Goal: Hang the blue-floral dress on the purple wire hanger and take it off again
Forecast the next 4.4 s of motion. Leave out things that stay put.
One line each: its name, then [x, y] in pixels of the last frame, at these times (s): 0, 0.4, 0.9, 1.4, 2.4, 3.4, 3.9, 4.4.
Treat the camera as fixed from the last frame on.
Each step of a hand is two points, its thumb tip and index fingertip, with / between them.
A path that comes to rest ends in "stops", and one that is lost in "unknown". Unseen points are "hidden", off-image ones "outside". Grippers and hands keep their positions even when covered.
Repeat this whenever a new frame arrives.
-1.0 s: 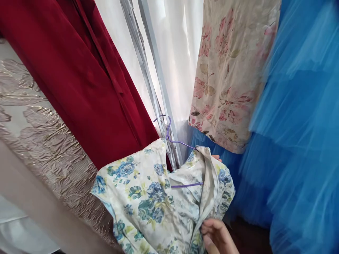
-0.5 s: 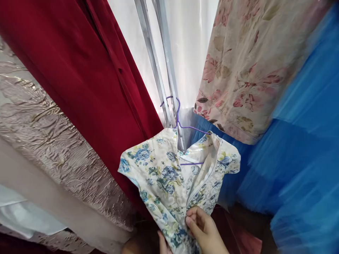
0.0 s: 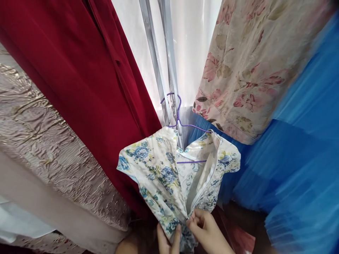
blue-floral dress: [177, 185] [183, 184] [182, 183] [183, 178] [173, 173] [228, 212] [209, 222] [185, 208]
left hand: [177, 223]/[165, 217] [190, 221]/[189, 217] [197, 220]/[201, 229] [195, 212]/[197, 212] [127, 125]/[126, 124] [198, 202]/[203, 205] [193, 237]/[196, 212] [128, 217]/[131, 222]
right hand: [187, 220]/[193, 228] [189, 220]/[194, 229] [185, 171]/[185, 184] [183, 140]/[181, 150] [185, 179]/[190, 188] [197, 237]/[192, 208] [204, 199]/[200, 208] [198, 151]/[200, 159]

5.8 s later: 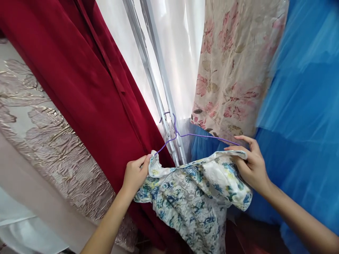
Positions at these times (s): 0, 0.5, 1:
blue-floral dress: [193, 198] [199, 191] [191, 188]
left hand: [150, 158]/[149, 167] [151, 159]/[153, 163] [149, 158]/[150, 155]

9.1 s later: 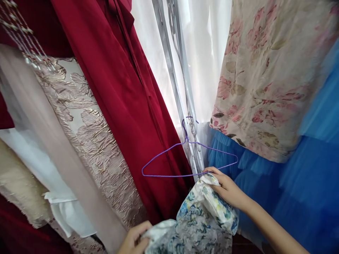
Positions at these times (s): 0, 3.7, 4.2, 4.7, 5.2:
blue-floral dress: [199, 226] hidden hidden [197, 193] [205, 195]
purple wire hanger: [188, 145] hidden [201, 138] stops

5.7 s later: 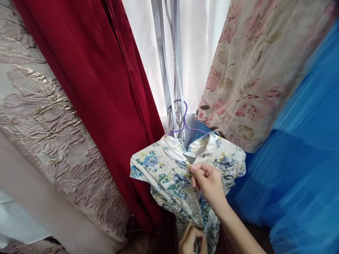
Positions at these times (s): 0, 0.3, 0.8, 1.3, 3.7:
blue-floral dress: [185, 187] [184, 186] [188, 186] [181, 176] [177, 211]
right hand: [190, 165]/[190, 175] [187, 141]/[187, 150] [194, 144]/[195, 152] [189, 182]/[192, 188] [198, 163]/[203, 172]

